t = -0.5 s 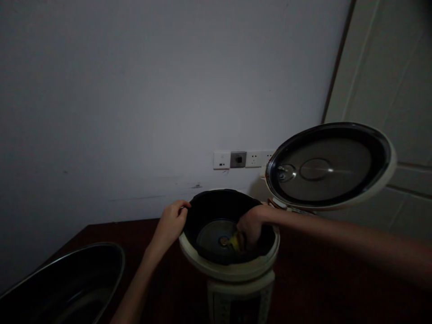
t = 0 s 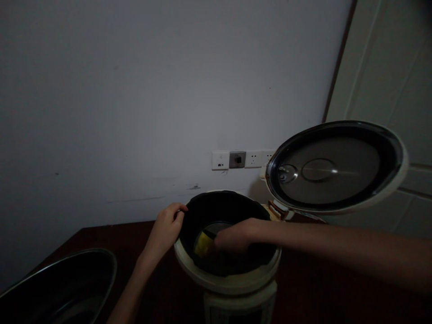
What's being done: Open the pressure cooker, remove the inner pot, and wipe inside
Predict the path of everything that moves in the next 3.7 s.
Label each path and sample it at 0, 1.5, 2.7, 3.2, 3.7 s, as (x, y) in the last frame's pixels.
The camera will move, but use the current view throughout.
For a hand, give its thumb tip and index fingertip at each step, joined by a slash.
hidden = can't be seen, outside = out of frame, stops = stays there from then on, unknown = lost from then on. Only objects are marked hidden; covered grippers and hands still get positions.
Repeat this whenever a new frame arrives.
right hand: (228, 258)/(218, 269) (214, 251)/(210, 257) unknown

